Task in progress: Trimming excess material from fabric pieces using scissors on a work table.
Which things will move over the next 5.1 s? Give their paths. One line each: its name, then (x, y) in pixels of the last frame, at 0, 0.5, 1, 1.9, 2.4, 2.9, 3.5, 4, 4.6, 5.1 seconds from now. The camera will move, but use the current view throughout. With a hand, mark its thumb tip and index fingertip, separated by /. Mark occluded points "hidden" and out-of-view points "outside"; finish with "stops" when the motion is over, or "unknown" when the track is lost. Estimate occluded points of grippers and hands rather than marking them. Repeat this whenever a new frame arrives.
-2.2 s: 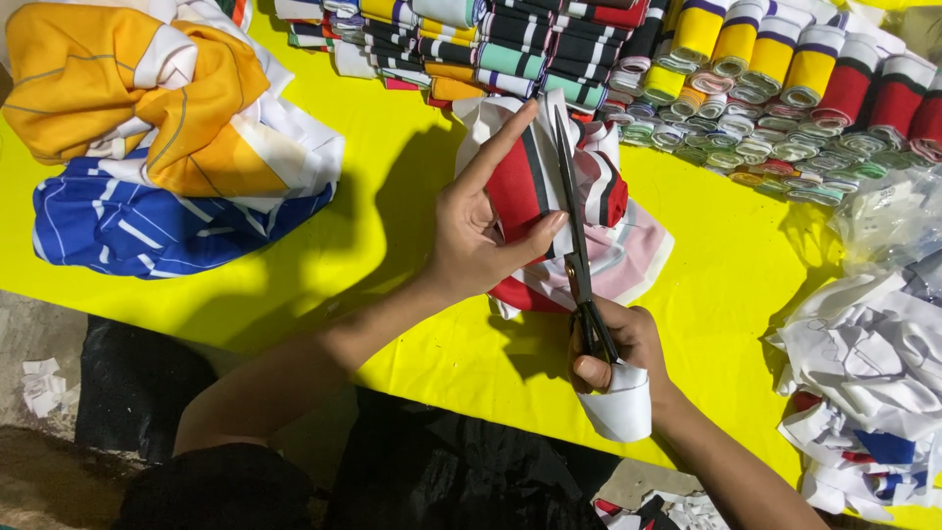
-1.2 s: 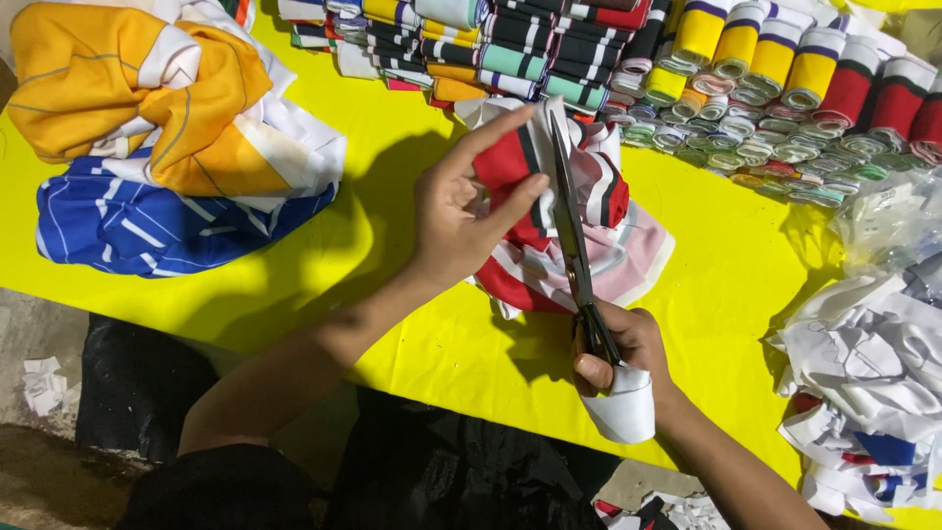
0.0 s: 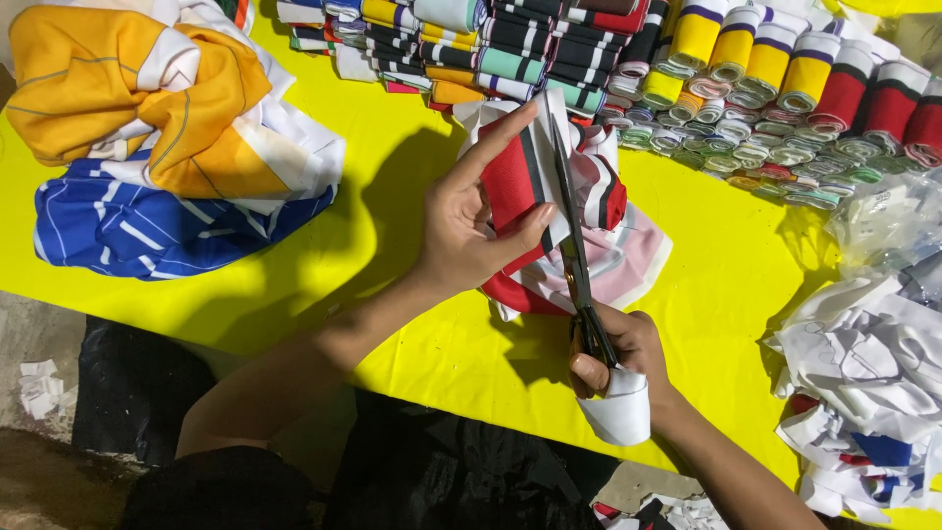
left hand: (551, 208)/(530, 115) (558, 217)/(531, 113) (562, 222)/(532, 114) (560, 221)/(541, 120) (554, 201)/(532, 113) (559, 210)/(530, 110) (558, 207)/(534, 119) (550, 202)/(530, 125) (547, 195)/(534, 134) (540, 188)/(534, 137)
right hand: (572, 358)/(561, 339) (576, 364)/(576, 356) (575, 361)/(579, 358) (571, 350)/(585, 356) (576, 356)/(578, 349) stops

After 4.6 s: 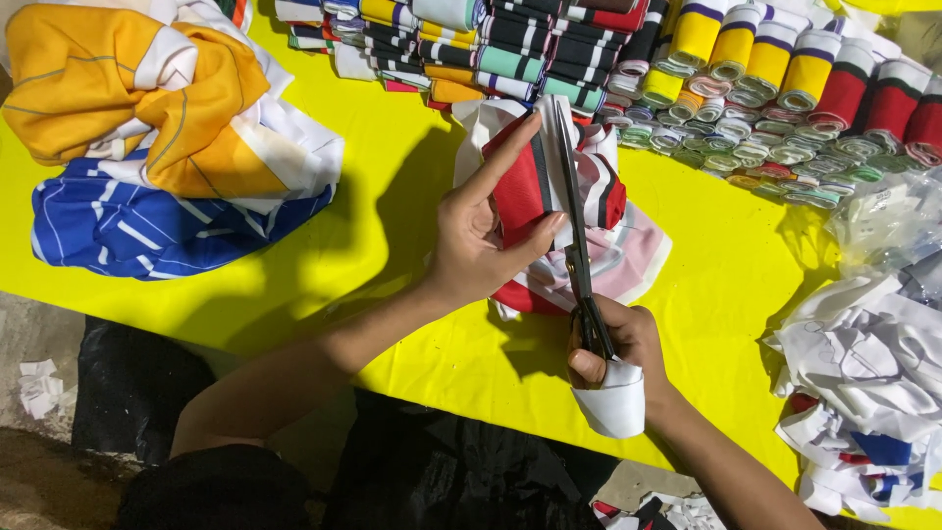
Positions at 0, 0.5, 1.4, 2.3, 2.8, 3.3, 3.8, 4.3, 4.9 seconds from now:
left hand: (545, 196)/(531, 134) (538, 188)/(531, 138) (552, 203)/(530, 129) (556, 217)/(533, 138) (557, 213)/(534, 132) (564, 224)/(542, 137) (564, 227)/(543, 140) (546, 198)/(523, 118) (544, 191)/(524, 116)
right hand: (574, 348)/(575, 346) (574, 341)/(575, 345) (569, 352)/(570, 349) (573, 348)/(575, 351) (570, 340)/(571, 347) (580, 359)/(576, 357) (575, 347)/(578, 354) (578, 348)/(581, 355) (577, 369)/(574, 363)

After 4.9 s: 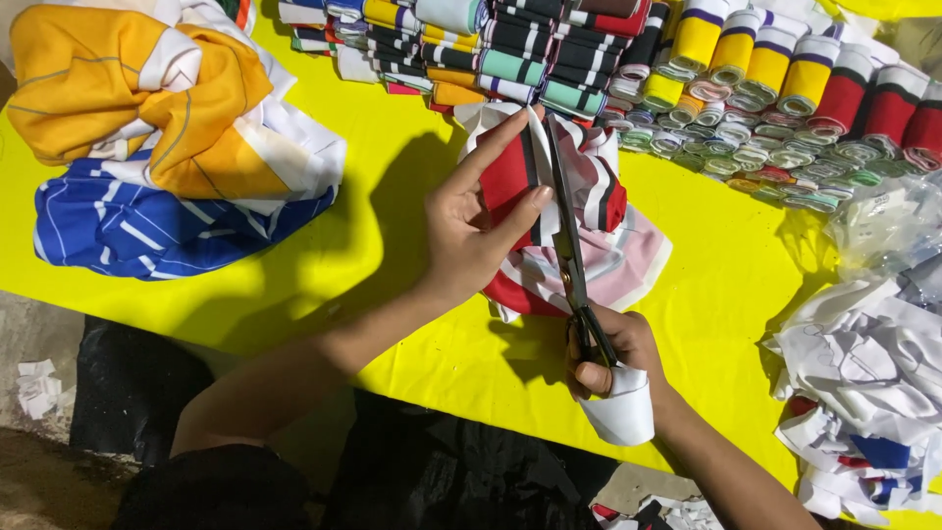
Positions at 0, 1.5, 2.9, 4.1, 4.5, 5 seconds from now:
black tailor's scissors: (573, 277) (570, 274) (610, 263) (634, 127) (659, 148) (660, 156)
red fabric with black and white striped edge: (520, 183) (517, 194) (527, 187) (542, 222) (547, 223) (569, 203)
left hand: (546, 191)/(526, 116) (525, 175)/(520, 122) (502, 152)/(505, 131) (542, 259)/(530, 226) (547, 210)/(532, 183) (572, 224)/(570, 163)
right hand: (577, 369)/(575, 364) (570, 365)/(574, 359) (614, 354)/(600, 349) (572, 206)/(611, 194) (569, 238)/(601, 240) (585, 240)/(610, 237)

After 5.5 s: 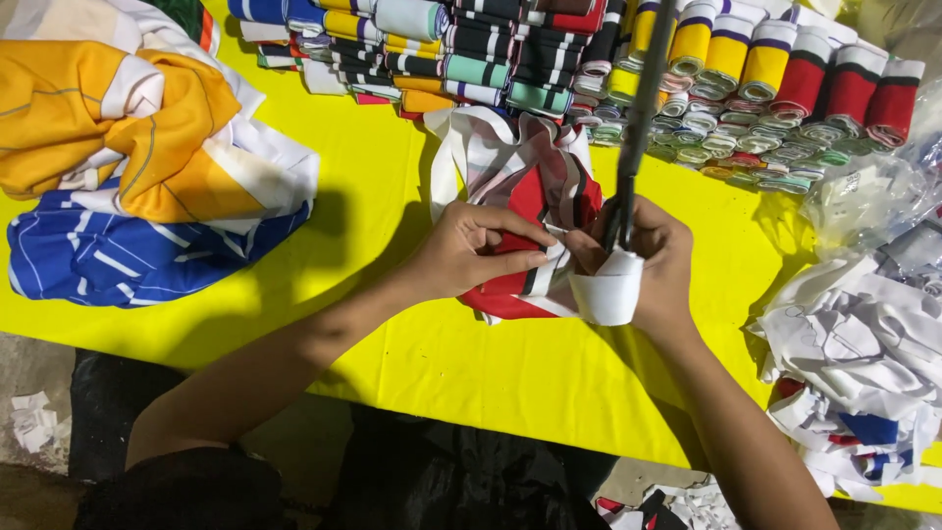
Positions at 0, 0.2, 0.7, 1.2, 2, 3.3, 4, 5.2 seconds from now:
black tailor's scissors: (631, 155) (635, 156) (573, 262) (545, 270) (555, 267) stops
red fabric with black and white striped edge: (536, 236) (526, 237) (480, 188) (464, 173) (487, 184) (490, 188) (494, 188) (490, 197)
left hand: (544, 266)/(557, 243) (540, 254)/(550, 218) (472, 164)/(462, 111) (453, 142)/(433, 79) (514, 216)/(477, 116) (524, 216)/(483, 109) (525, 227)/(487, 113) (485, 171)/(473, 127)
right hand: (575, 236)/(596, 231) (569, 239)/(593, 230) (586, 369)/(577, 346) (598, 369)/(568, 353) (579, 379)/(561, 348) (550, 338)/(554, 345) (556, 350)/(558, 346) (555, 347)/(564, 355)

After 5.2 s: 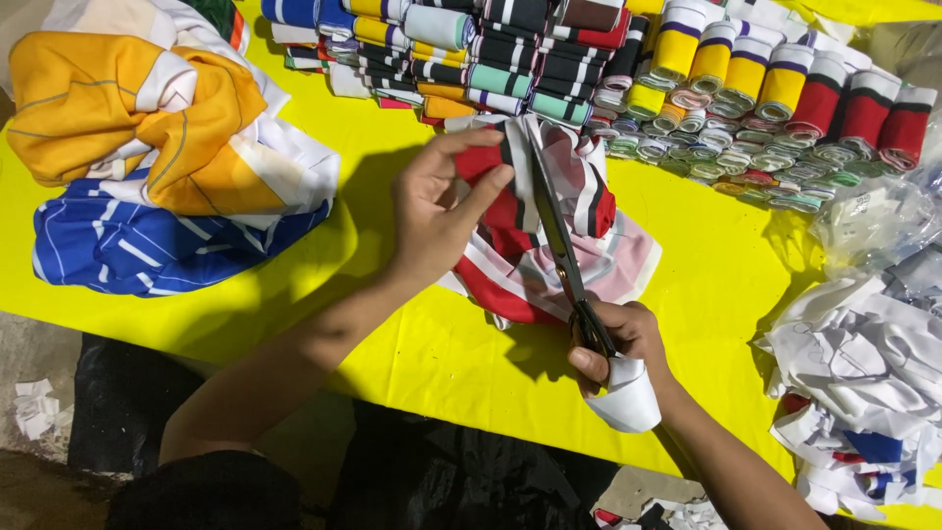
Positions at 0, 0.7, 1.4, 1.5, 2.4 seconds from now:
red fabric with black and white striped edge: (509, 200) (503, 184) stops
left hand: (506, 175)/(496, 132) (532, 214)/(501, 109) (531, 216)/(505, 108) (531, 216)/(505, 107) (520, 193)/(506, 123)
right hand: (567, 349)/(574, 358) (583, 374)/(571, 359) (585, 371)/(574, 357) (583, 370)/(574, 360) (568, 355)/(579, 356)

